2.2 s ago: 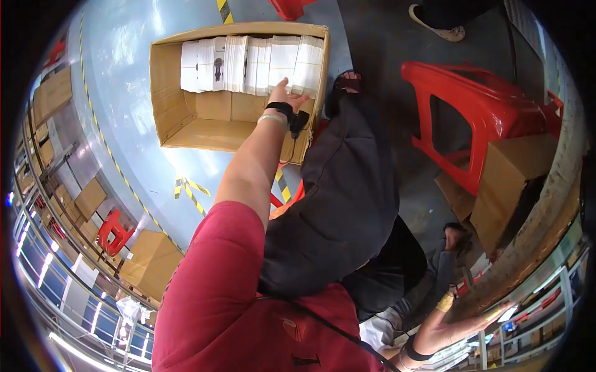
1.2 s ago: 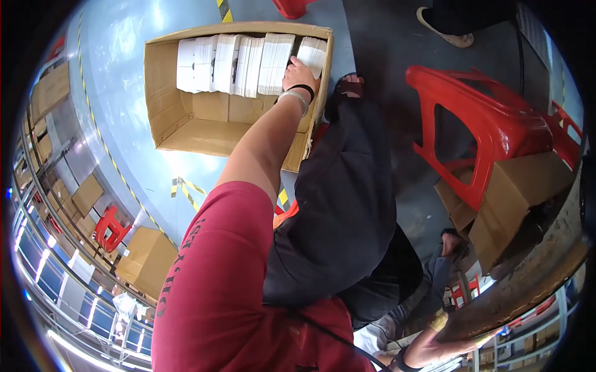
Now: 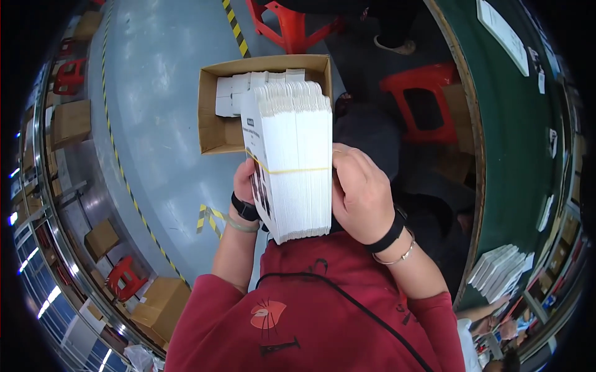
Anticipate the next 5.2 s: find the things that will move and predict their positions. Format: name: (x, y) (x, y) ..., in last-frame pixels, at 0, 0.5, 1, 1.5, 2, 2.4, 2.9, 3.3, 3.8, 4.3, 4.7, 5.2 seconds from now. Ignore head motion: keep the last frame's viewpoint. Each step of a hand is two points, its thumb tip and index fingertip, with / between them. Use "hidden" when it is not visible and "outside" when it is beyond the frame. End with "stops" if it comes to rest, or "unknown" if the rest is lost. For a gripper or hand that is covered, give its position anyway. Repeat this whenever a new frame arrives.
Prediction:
stack of flat white box blanks: (291, 163) (267, 221) (244, 199) (268, 198) (449, 249) (502, 230) (505, 204) (510, 205) (515, 202) stops
yellow rubber band: (291, 170) (287, 121) (287, 125) hidden hidden hidden hidden hidden hidden hidden hidden hidden
white microphone box: hidden hidden hidden hidden hidden hidden hidden hidden (529, 215) (480, 274) (470, 282) (461, 268)
left hand: (241, 156)/(277, 136) (236, 215)/(258, 208) (211, 194)/(242, 180) (271, 177)/(334, 184) (462, 234)/(467, 259) (507, 197)/(496, 184) (507, 185)/(514, 168) (509, 178)/(505, 166) (543, 189)/(537, 184) (468, 288)/(475, 271) (455, 298)/(462, 291) (439, 279)/(449, 259)
right hand: (332, 171)/(323, 153) (303, 123)/(305, 117) (297, 124)/(297, 124) (345, 168)/(301, 155) (485, 262)/(462, 231) (520, 243)/(515, 215) (507, 217)/(515, 215) (505, 239)/(525, 236) (518, 262)/(534, 258) (488, 282)/(491, 282) (472, 298)/(475, 294) (468, 291)/(471, 282)

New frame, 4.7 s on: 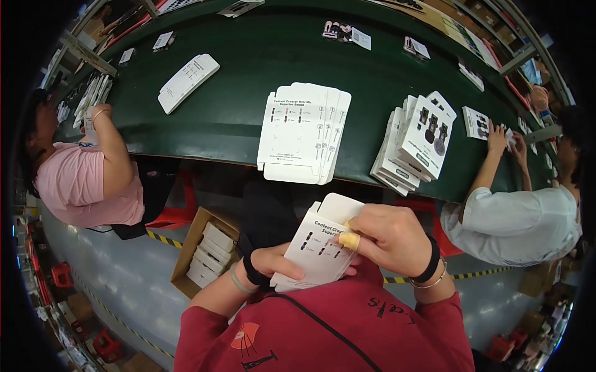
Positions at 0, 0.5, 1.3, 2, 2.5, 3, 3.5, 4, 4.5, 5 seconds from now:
pile of folded white microphone boxes: (413, 142) (413, 142) (413, 142) (413, 142) (413, 142) (413, 142) (413, 142) (443, 133) stops
white microphone box: (319, 244) (320, 235) (323, 248) (323, 256) (325, 255) (380, 210) (433, 133) (467, 121) stops
left hand: (304, 276)/(351, 242) (309, 268)/(321, 237) (296, 244)/(289, 214) (297, 234)/(298, 215) (302, 229)/(293, 229) (292, 183)/(287, 179) (385, 187)/(368, 162) (425, 143)/(412, 126) (374, 175)/(369, 136) (265, 116)/(259, 113)
right hand: (344, 245)/(354, 234) (343, 242)/(346, 229) (348, 221)/(323, 209) (338, 249)/(324, 230) (337, 240)/(330, 232) (420, 236)/(431, 198) (419, 173)/(425, 154) (450, 147)/(457, 130) (457, 143)/(467, 128) (423, 145)/(429, 126)

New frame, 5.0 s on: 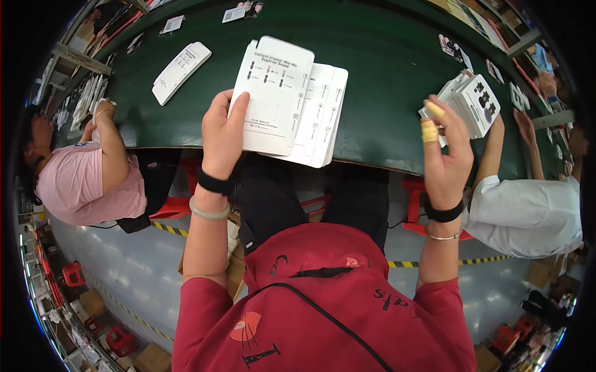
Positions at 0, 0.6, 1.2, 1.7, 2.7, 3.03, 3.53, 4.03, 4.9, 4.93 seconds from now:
white microphone box: (273, 96) (323, 212) (330, 226) (336, 228) (333, 248) (335, 252) (348, 243) (388, 124) stops
white microphone box: hidden hidden hidden hidden hidden hidden hidden (292, 105) (339, 221) (339, 222)
left hand: (254, 99)/(249, 96) (317, 250)/(345, 207) (324, 248)/(333, 223) (314, 223)/(310, 191) (326, 219)/(331, 208) (332, 224)/(326, 221) (327, 197)/(318, 193) (271, 105)/(255, 95) (332, 267)/(361, 220) (331, 266)/(360, 219)
right hand: (428, 124)/(434, 102) (338, 202)/(352, 188) (352, 225)/(360, 212) (385, 207)/(375, 180) (360, 229)/(345, 214) (362, 227)/(359, 218) (383, 236)/(386, 212) (391, 161)/(391, 147) (362, 220)/(375, 207) (365, 223)/(377, 210)

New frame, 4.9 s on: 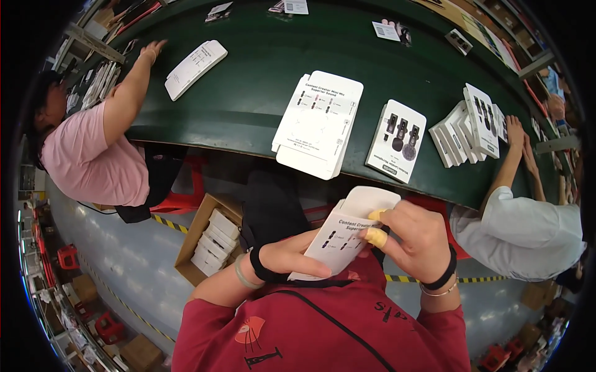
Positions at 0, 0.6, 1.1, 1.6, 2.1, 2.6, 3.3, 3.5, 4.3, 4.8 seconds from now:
white microphone box: (343, 234) (343, 237) (343, 249) (331, 260) (335, 261) (336, 262) (390, 135) (406, 128) (423, 134) (423, 134)
white microphone box: hidden hidden hidden hidden hidden hidden hidden (314, 120) (361, 180) (343, 237)
left hand: (331, 277)/(363, 233) (328, 247)/(328, 211) (323, 246)/(325, 214) (321, 238)/(320, 213) (335, 227)/(333, 224) (337, 232)/(323, 233) (299, 123)/(282, 105) (295, 119)/(277, 108) (327, 194)/(318, 190) (325, 275)/(359, 240)
right hand: (369, 237)/(382, 225) (368, 243)/(372, 230) (377, 226)/(356, 205) (357, 252)/(344, 231) (363, 240)/(351, 226) (354, 255)/(358, 227) (392, 174)/(396, 154) (400, 165)/(403, 144) (382, 187)/(393, 166) (366, 238)/(375, 228)

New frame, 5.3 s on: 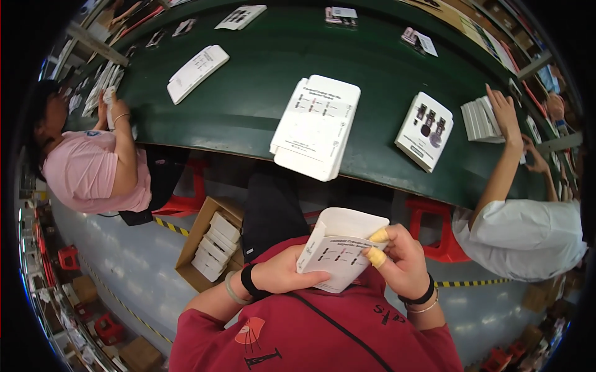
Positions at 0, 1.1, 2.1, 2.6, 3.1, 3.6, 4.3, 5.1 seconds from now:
white microphone box: (339, 249) (329, 294) (319, 312) (330, 292) (328, 285) (390, 198) (438, 123) (438, 127)
white microphone box: hidden hidden hidden hidden hidden hidden (307, 112) (343, 242)
left hand: (326, 278)/(341, 249) (313, 293)/(310, 261) (323, 286)/(322, 266) (341, 255)/(337, 248) (319, 251)/(310, 251) (312, 175)/(305, 159) (287, 110)/(279, 111) (319, 279)/(354, 244)
right hand: (366, 256)/(371, 244) (388, 277)/(376, 258) (355, 287)/(345, 273) (367, 262)/(360, 248) (352, 266)/(352, 254) (423, 225)/(432, 196) (428, 163)/(430, 147) (362, 251)/(377, 240)

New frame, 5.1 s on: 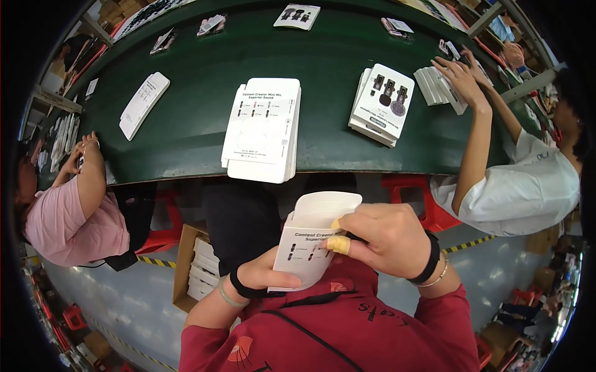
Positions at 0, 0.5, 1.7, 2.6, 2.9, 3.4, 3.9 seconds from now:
white microphone box: (313, 242) (314, 255) (315, 269) (331, 252) (400, 91) (389, 100) (389, 100)
white microphone box: hidden hidden hidden hidden hidden (296, 134) (317, 248)
left hand: (299, 284)/(328, 240) (303, 273)/(306, 245) (293, 249)/(292, 220) (300, 229)/(285, 215) (239, 142)/(219, 120) (242, 149)/(235, 149) (309, 277)/(328, 232)
right hand: (335, 246)/(348, 231) (339, 256)/(344, 242) (337, 254)/(322, 235) (367, 247)/(365, 219) (415, 128)/(420, 109) (386, 158)/(392, 138) (340, 243)/(352, 229)

